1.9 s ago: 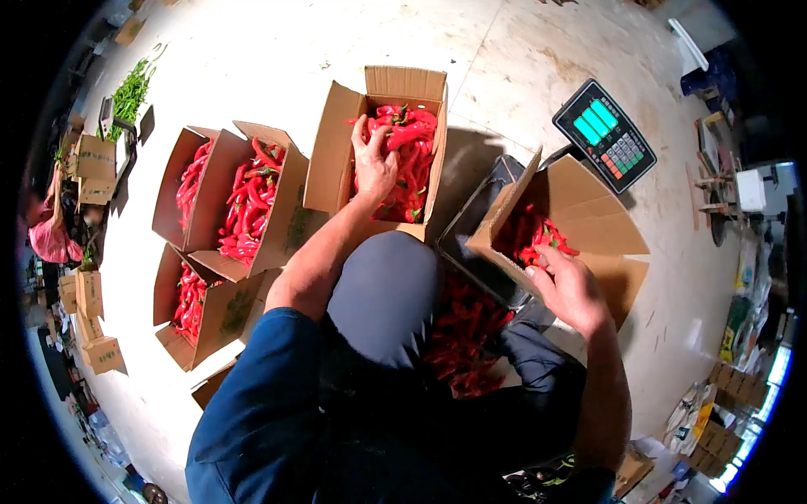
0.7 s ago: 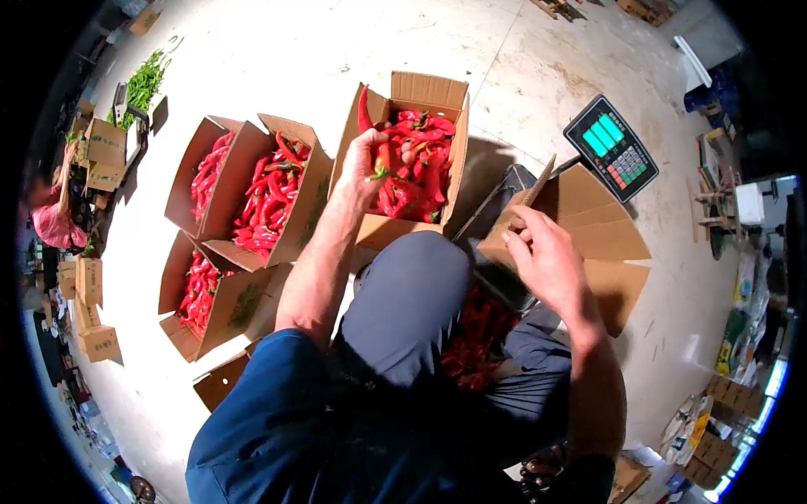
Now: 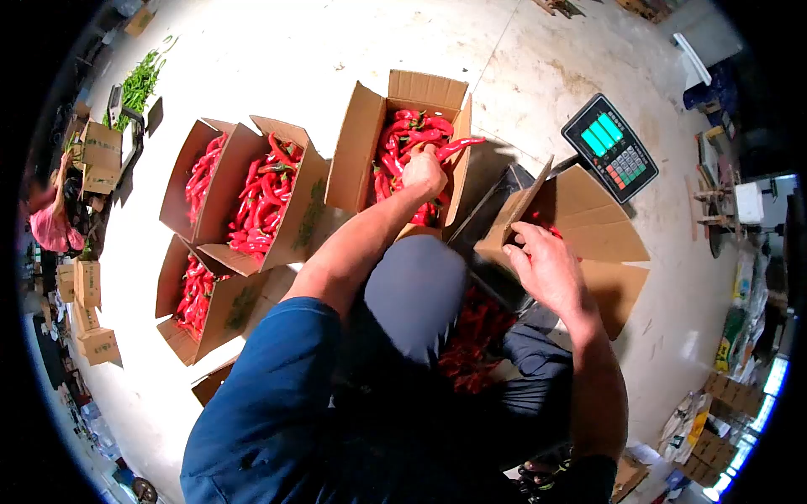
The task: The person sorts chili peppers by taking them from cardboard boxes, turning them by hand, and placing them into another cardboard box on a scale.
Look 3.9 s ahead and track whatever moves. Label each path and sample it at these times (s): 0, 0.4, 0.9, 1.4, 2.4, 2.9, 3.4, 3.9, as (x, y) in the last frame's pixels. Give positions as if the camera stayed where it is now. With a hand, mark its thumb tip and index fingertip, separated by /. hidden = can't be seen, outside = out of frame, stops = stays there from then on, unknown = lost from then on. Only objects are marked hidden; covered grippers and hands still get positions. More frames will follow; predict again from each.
long pointed red chili pepper: (454, 147) (383, 125) (490, 141) (572, 134) (555, 106) (564, 107) (556, 96) (576, 124)
glossy red chili pepper: hidden hidden (548, 203) (629, 274) (597, 214) (609, 228) (637, 228) hidden
curved red chili pepper: hidden hidden hidden hidden hidden hidden (579, 182) (600, 201)
orange-red chili pepper: hidden hidden (496, 227) (563, 231) (552, 176) (559, 183) (557, 170) (578, 190)
left hand: (433, 172)/(432, 153) (413, 152)/(400, 129) (538, 215)/(532, 147) (612, 211)/(599, 168) (589, 155)/(578, 146) (601, 171)/(593, 147) (586, 160)/(602, 141) (596, 171)/(624, 162)
right hand: (513, 247)/(518, 228) (520, 253)/(525, 232) (569, 227)/(561, 209) (654, 255)/(639, 236) (607, 219)/(586, 219) (634, 225)/(588, 224) (638, 243)/(647, 225) (621, 221)/(611, 224)

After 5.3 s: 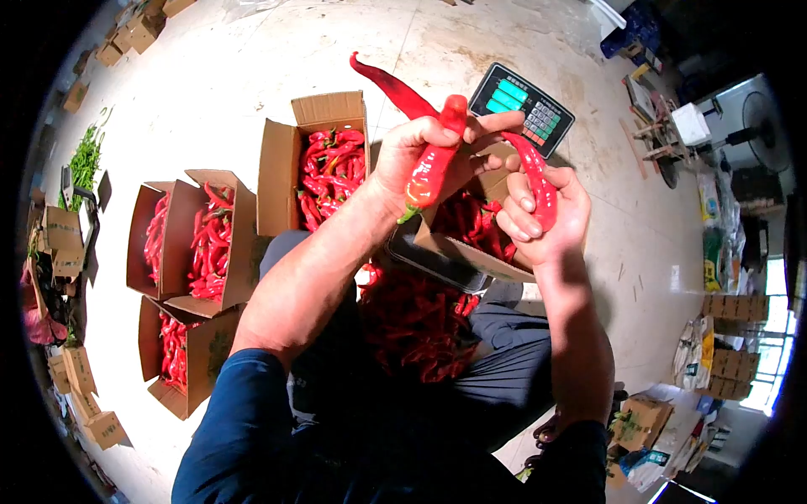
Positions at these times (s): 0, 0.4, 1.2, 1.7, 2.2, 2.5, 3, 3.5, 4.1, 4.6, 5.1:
long pointed red chili pepper: (403, 96) (412, 97) (488, 130) (466, 127) (506, 212) (453, 116) (472, 128) (527, 174) (537, 164) (529, 158) (536, 176)
curved red chili pepper: (537, 176) (530, 193) hidden hidden hidden hidden hidden hidden hidden hidden hidden
orange-red chili pepper: (438, 157) (443, 154) (477, 191) (516, 187) (530, 189) (532, 191) (539, 193) hidden hidden hidden hidden
left hand: (451, 138)/(475, 129) (457, 132)/(478, 135) (495, 170)/(510, 159) (503, 173)/(525, 189) (503, 192)/(521, 180) (489, 149)/(503, 161) (503, 169)/(514, 177) (496, 180)/(483, 163) (493, 159)/(501, 157) (498, 171)/(494, 139) (507, 163)/(509, 163)
right hand: (551, 161)/(510, 158) (536, 165)/(503, 171) (551, 162)/(529, 158) (571, 152)/(549, 145) (552, 158)/(546, 154) (563, 168)/(558, 147) (574, 176)/(570, 153) (534, 161)/(517, 166) (542, 169)/(536, 149) (544, 161)/(542, 147) (556, 152)/(553, 171)

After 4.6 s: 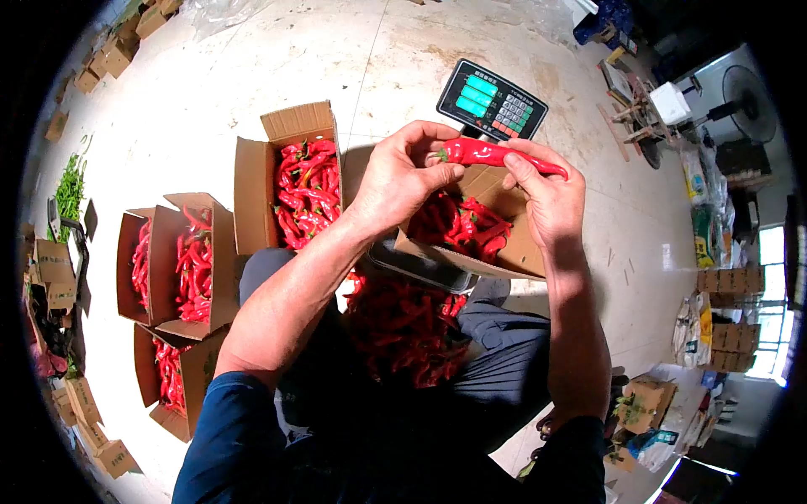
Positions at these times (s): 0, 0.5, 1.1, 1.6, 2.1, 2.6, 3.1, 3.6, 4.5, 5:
long pointed red chili pepper: (494, 155) (504, 173) (520, 172) hidden hidden hidden hidden hidden hidden hidden
broad tapered red chili pepper: hidden hidden hidden hidden hidden hidden (415, 171) (482, 187) (462, 165) (459, 165)
slim red chili pepper: hidden hidden hidden hidden hidden hidden (369, 159) (426, 192) (413, 185) (416, 174)
left hand: (463, 171)/(456, 139) (470, 163)/(474, 162) (370, 97)/(383, 118) (301, 217)/(300, 190) (299, 204)/(305, 176) (296, 162)/(297, 144) (394, 190)/(402, 103) (462, 162)/(473, 129) (445, 157)/(458, 130) (458, 155)/(449, 145)
right hand: (511, 157)/(508, 142) (522, 145)/(521, 166) (545, 153)/(542, 160) (519, 183)/(525, 170) (478, 202)/(481, 182) (469, 202)/(471, 184) (427, 194)/(412, 189) (508, 196)/(474, 206) (493, 180)/(454, 187) (480, 178)/(455, 181)

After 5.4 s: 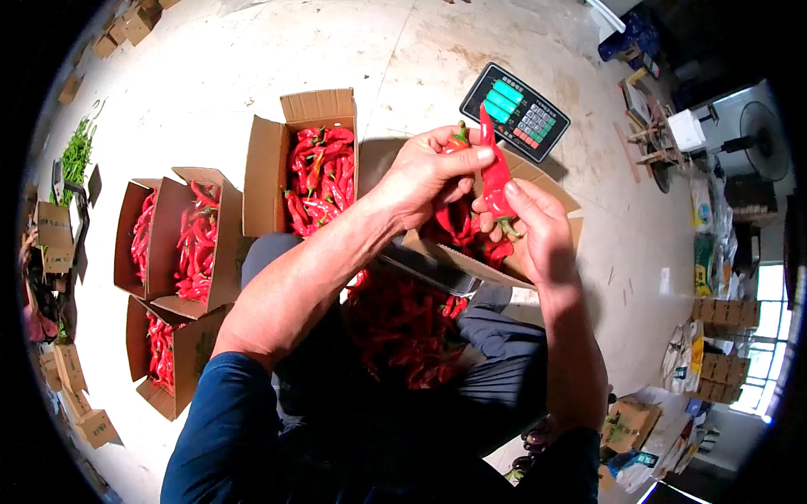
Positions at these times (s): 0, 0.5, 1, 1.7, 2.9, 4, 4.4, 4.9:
broad tapered red chili pepper: (494, 174) (536, 170) hidden hidden hidden hidden hidden hidden
slim red chili pepper: (449, 176) (454, 169) (492, 180) (498, 180) (517, 178) hidden hidden hidden
red chili pepper with orange tip: hidden hidden hidden hidden hidden (311, 178) (312, 164) (373, 177)
left hand: (486, 144)/(486, 146) (454, 136)/(476, 126) (488, 148)/(494, 135) (489, 158)/(486, 141) (499, 171)/(504, 146) (320, 202)/(304, 196) (318, 171)/(312, 171) (365, 151)/(361, 161)
right hand: (514, 183)/(487, 191) (558, 180)/(537, 182) (481, 212)/(495, 197) (556, 172)/(510, 184) (543, 188)/(544, 168) (502, 231)/(501, 210) (492, 231)/(495, 211) (470, 211)/(465, 204)

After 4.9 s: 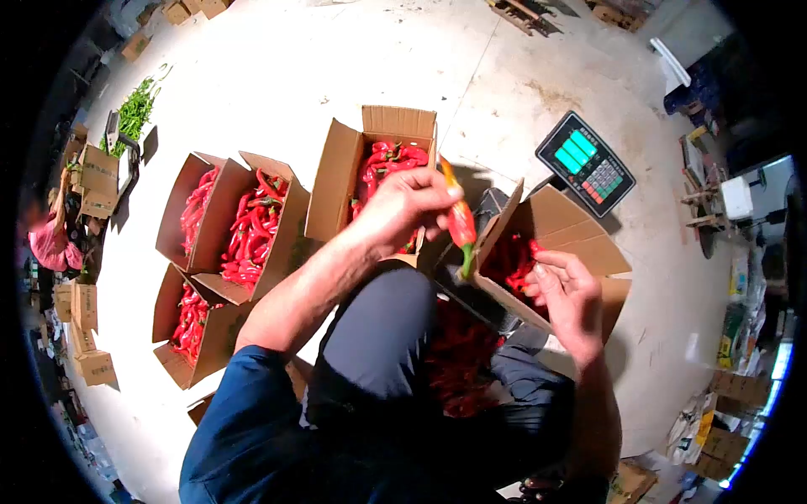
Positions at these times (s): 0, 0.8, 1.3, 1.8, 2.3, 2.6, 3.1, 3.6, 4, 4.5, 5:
red chili pepper with orange tip: (459, 217) (535, 331) (517, 314) hidden hidden hidden hidden hidden hidden hidden hidden
long red chili pepper: hidden hidden hidden hidden hidden hidden hidden hidden (464, 164) (544, 255) (556, 252)
red chili pepper with thick green stem: hidden hidden hidden hidden hidden hidden hidden hidden (469, 123) (523, 181) (515, 232)
bunch of red chili peppers: hidden hidden hidden hidden hidden hidden (387, 231) (381, 176) (431, 125) (484, 174) (481, 212)
left hand: (456, 189)/(450, 198) (537, 297)/(546, 294) (513, 278)/(515, 279) (365, 251)/(375, 227) (369, 236)/(402, 214) (376, 237)/(406, 223) (380, 243)/(403, 229) (375, 193)/(391, 183) (458, 143)/(469, 149) (526, 198)/(541, 201) (512, 250)/(524, 235)
right hand: (542, 266)/(536, 257) (550, 326)/(519, 333) (507, 331)/(501, 319) (513, 326)/(524, 307) (484, 329)/(492, 307) (484, 325)/(490, 302) (482, 321)/(489, 301) (484, 322)/(491, 302) (502, 271)/(510, 251) (547, 256)/(540, 243) (588, 231)/(580, 226)

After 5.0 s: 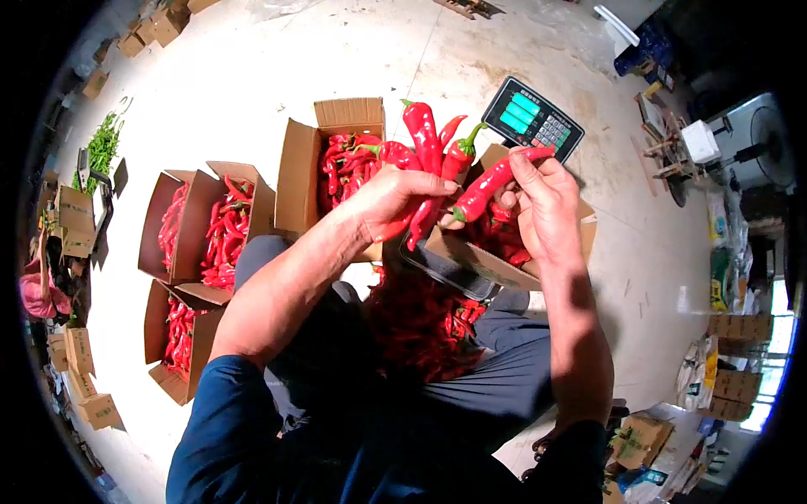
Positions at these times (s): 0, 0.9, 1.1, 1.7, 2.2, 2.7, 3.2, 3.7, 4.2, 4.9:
long red chili pepper: (494, 180) (494, 169) (499, 168) (514, 162) (554, 158) hidden hidden hidden hidden hidden
red chili pepper with thick green stem: (453, 170) (444, 150) (445, 148) (463, 162) (456, 160) (476, 190) (491, 176) (500, 172) (509, 181) (517, 193)
bunch of red chili peppers: (419, 157) (409, 145) (409, 142) (428, 156) (422, 149) (442, 166) (437, 159) (439, 157) (416, 131) (430, 135)
left hand: (452, 185)/(463, 173) (443, 163)/(455, 165) (448, 166)/(451, 167) (467, 185)/(472, 180) (453, 167)/(470, 159) (469, 167)/(494, 175) (469, 177)/(483, 172) (472, 188)/(481, 178) (449, 138)/(455, 130) (461, 157)/(469, 157)
right hand: (520, 155)/(513, 154) (519, 158)/(505, 148) (523, 152)/(517, 159) (513, 168)/(525, 164) (554, 188)/(567, 182) (484, 162)/(490, 159) (537, 155)/(527, 133) (549, 156)/(527, 132) (532, 159)/(519, 140) (519, 195)/(525, 166)

